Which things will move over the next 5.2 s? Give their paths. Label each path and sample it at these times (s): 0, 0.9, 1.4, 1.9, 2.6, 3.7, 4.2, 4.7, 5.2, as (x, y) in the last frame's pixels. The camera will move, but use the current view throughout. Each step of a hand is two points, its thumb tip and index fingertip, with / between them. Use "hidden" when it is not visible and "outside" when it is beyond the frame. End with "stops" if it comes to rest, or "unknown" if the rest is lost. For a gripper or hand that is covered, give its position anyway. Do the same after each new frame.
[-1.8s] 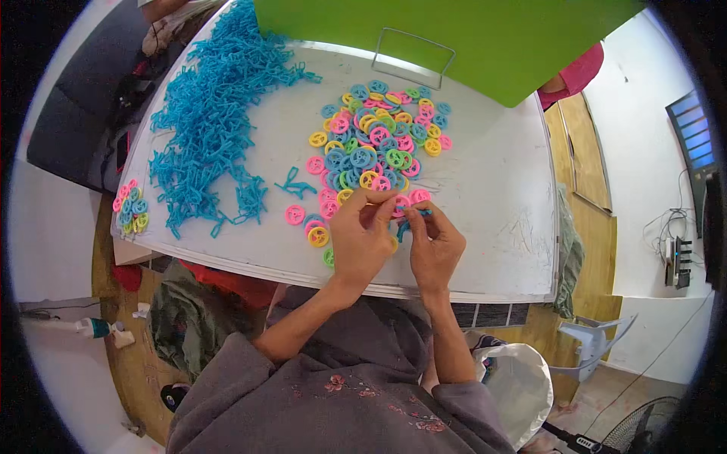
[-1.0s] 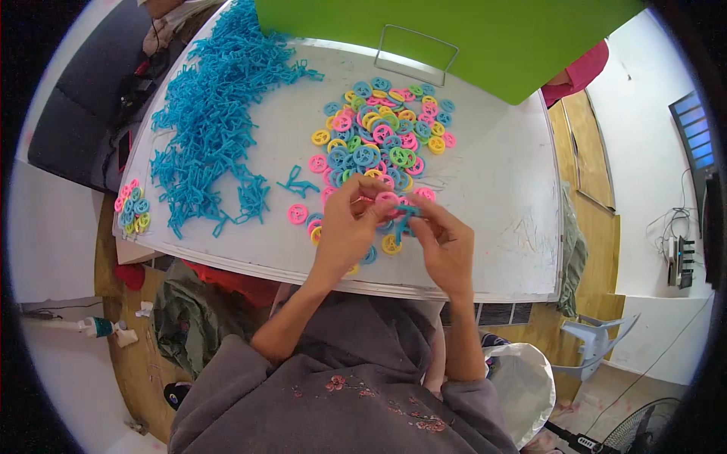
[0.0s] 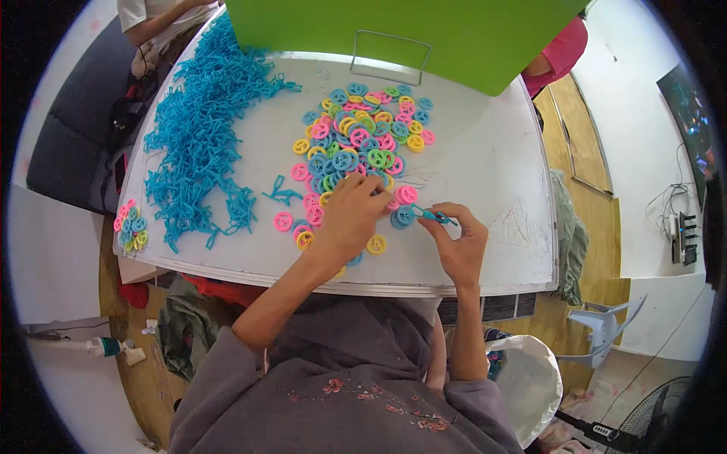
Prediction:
blue plastic toy bicycle frame: (433, 216) (411, 223) (407, 215) (409, 214) (409, 220) (414, 234) (524, 217) stops
pink plastic wheel: hidden hidden hidden (405, 239) hidden hidden (524, 235) stops
pink plastic wheel: hidden (388, 210) (390, 211) (389, 210) (385, 214) (388, 229) (517, 207) stops
blue plastic toy bicycle frame: (282, 193) (282, 193) (282, 193) (282, 193) (282, 193) (282, 193) (282, 193) (359, 220) (399, 242)
left hand: (382, 209)/(391, 197) (389, 208)/(390, 200) (379, 210)/(392, 198) (374, 211)/(388, 197) (373, 212)/(386, 206) (384, 230)/(393, 217) (267, 200)/(270, 183) (336, 225)/(344, 216) (396, 227)/(405, 223)
right hand: (427, 221)/(432, 210) (410, 228)/(413, 213) (403, 223)/(407, 212) (400, 218)/(400, 217) (404, 218)/(410, 214) (408, 231)/(413, 226) (527, 214)/(528, 213) (391, 232)/(395, 196) (400, 246)/(402, 221)

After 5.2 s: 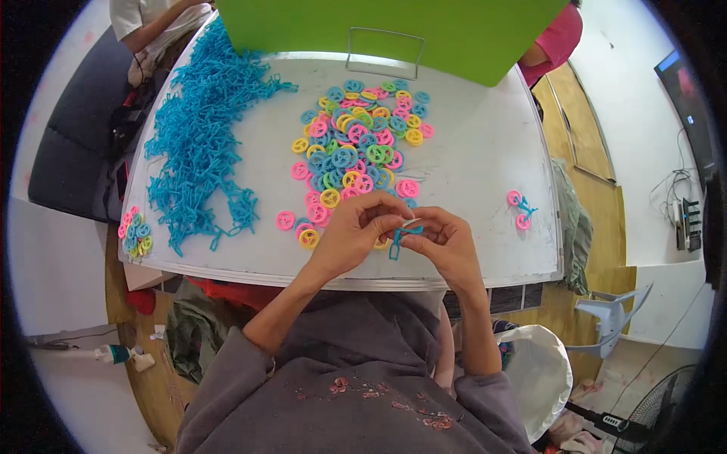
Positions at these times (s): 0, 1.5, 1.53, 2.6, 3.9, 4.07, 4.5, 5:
blue plastic toy bicycle frame: (402, 236) (441, 220) (440, 220) (436, 221) (418, 216) (417, 213) (406, 225) (409, 223)
blue plastic wheel: hidden (416, 223) (416, 223) (412, 222) (397, 215) stops
left hand: (398, 221)/(406, 217) (414, 220)/(414, 210) (414, 219)/(413, 210) (410, 217)/(407, 205) (394, 213)/(393, 208) (396, 216)/(395, 208) (387, 211)/(391, 200) (385, 206)/(389, 200)
right hand: (403, 240)/(404, 216) (426, 224)/(430, 219) (427, 223)/(430, 219) (425, 223)/(422, 219) (407, 218)/(410, 212) (414, 215)/(420, 199) (406, 224)/(408, 213) (407, 222)/(412, 209)

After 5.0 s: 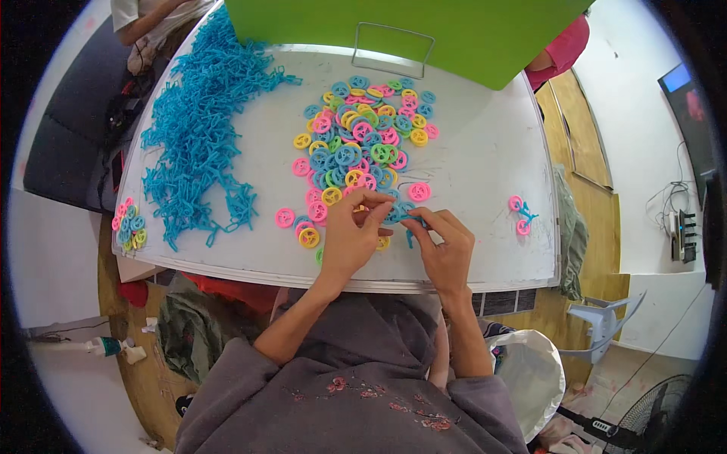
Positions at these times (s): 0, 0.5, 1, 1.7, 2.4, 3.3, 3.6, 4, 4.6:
blue plastic toy bicycle frame: (410, 225) (407, 224) (406, 227) (420, 219) (473, 220) (449, 229) (442, 225) (440, 225) (442, 232)
blue plastic wheel: (396, 212) (395, 214) (394, 219) (407, 219) (460, 224) hidden hidden hidden (455, 234)
left hand: (387, 206)/(392, 201) (388, 204)/(393, 202) (388, 206)/(391, 204) (400, 213)/(407, 202) (405, 221)/(415, 202) (413, 220)/(422, 206) (415, 220)/(428, 206) (408, 218)/(420, 208) (411, 234)/(418, 214)
right hand: (409, 223)/(415, 210) (406, 222)/(413, 211) (406, 222)/(412, 215) (415, 222)/(420, 211) (464, 225)/(467, 216) (439, 234)/(438, 226) (435, 229)/(433, 223) (432, 223)/(427, 222) (451, 231)/(456, 223)

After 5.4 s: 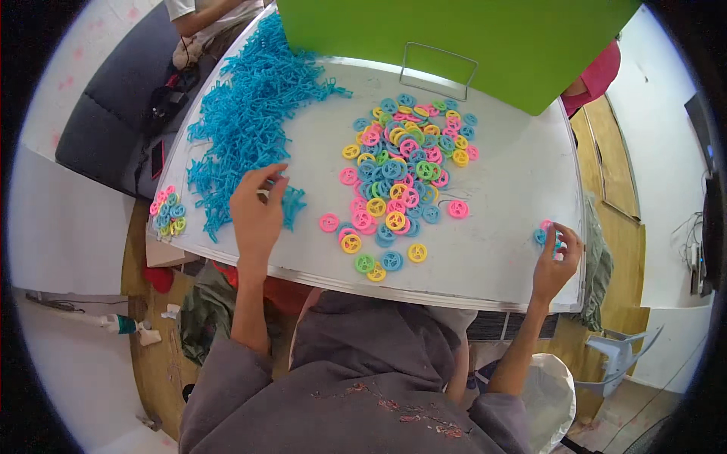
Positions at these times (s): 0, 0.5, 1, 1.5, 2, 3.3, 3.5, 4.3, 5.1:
blue plastic toy bicycle frame: hidden (409, 233) (500, 240) (478, 243) (471, 243) (486, 243) (487, 241) (486, 245) (515, 244)
pink plastic wheel: (458, 209) (458, 209) (458, 209) (460, 229) (452, 229) (466, 235) (470, 232) (464, 234) (499, 265)
left hand: (281, 183)/(281, 169) (390, 216)/(398, 209) (451, 208)/(453, 197) (463, 226)/(460, 222) (454, 228)/(450, 228) (462, 231)/(465, 232) (457, 229)/(469, 224) (457, 238)/(469, 228) (457, 197)/(461, 185)
right hand: (551, 228)/(558, 224) (419, 252)/(429, 224) (494, 241)/(497, 233) (479, 245)/(481, 237) (476, 246)/(474, 239) (481, 249)/(484, 245) (482, 243)/(483, 240) (484, 244)/(487, 241) (506, 241)/(502, 235)

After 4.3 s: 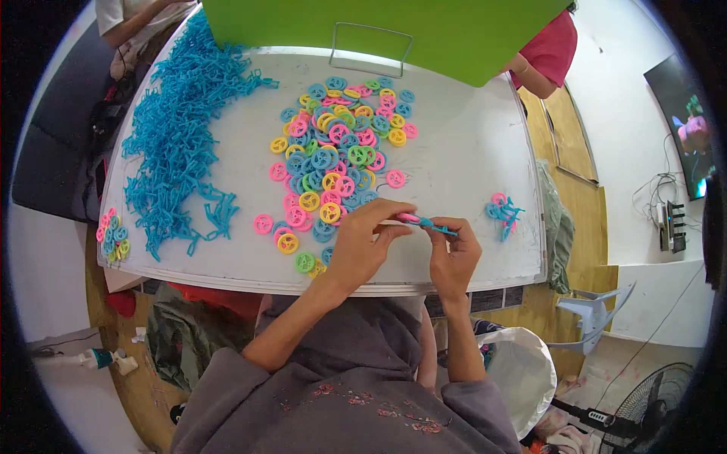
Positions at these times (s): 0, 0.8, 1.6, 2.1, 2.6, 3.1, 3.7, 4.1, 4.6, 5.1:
blue plastic toy bicycle frame: (433, 226) (467, 223) (447, 229) (440, 227) (436, 224) (419, 223) (416, 227) (422, 228) stops
pink plastic wheel: (408, 218) (451, 246) hidden hidden (420, 253) (411, 242) (402, 248) (413, 249) stops
pink plastic wheel: (395, 178) hidden (415, 216) (410, 220) (409, 216) (402, 211) (402, 210) (412, 211) stops
left hand: (400, 223)/(412, 212) (397, 179)/(400, 166) (419, 213)/(411, 212) (414, 216)/(403, 215) (409, 212)/(400, 211) (403, 208)/(394, 205) (396, 207)/(397, 205) (405, 207)/(407, 203) stops
right hand: (432, 226)/(434, 222) (455, 220)/(450, 214) (429, 225)/(430, 220) (426, 225)/(427, 220) (422, 222)/(427, 215) (415, 224)/(418, 214) (413, 217)/(411, 215) (420, 220)/(418, 216) stops

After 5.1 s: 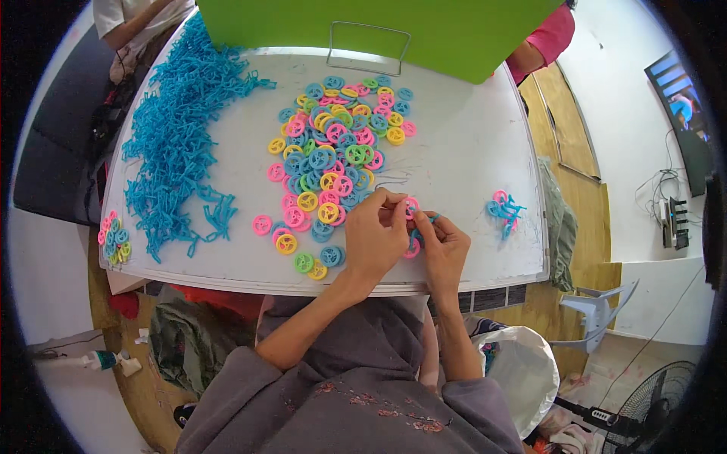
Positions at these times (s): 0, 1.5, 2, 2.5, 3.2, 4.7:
blue plastic toy bicycle frame: (423, 226) (497, 212) (503, 213) stops
pink plastic wheel: (411, 249) (491, 232) stops
pink plastic wheel: (409, 208) (482, 205) stops
blue plastic toy bicycle frame: hidden hidden hidden (379, 233) (426, 221) (424, 224)
blue plastic wheel: hidden hidden hidden (365, 200) (369, 199) (395, 221)
left hand: (404, 203)/(403, 202) (223, 196)/(218, 188) (197, 178)/(194, 168) (358, 225)/(359, 226) (373, 204)/(374, 192) (392, 221)/(389, 214)
right hand: (419, 215)/(414, 213) (507, 202)/(510, 194) (450, 209)/(452, 197) (377, 245)/(386, 215) (421, 233)/(425, 219) (406, 222)/(411, 220)

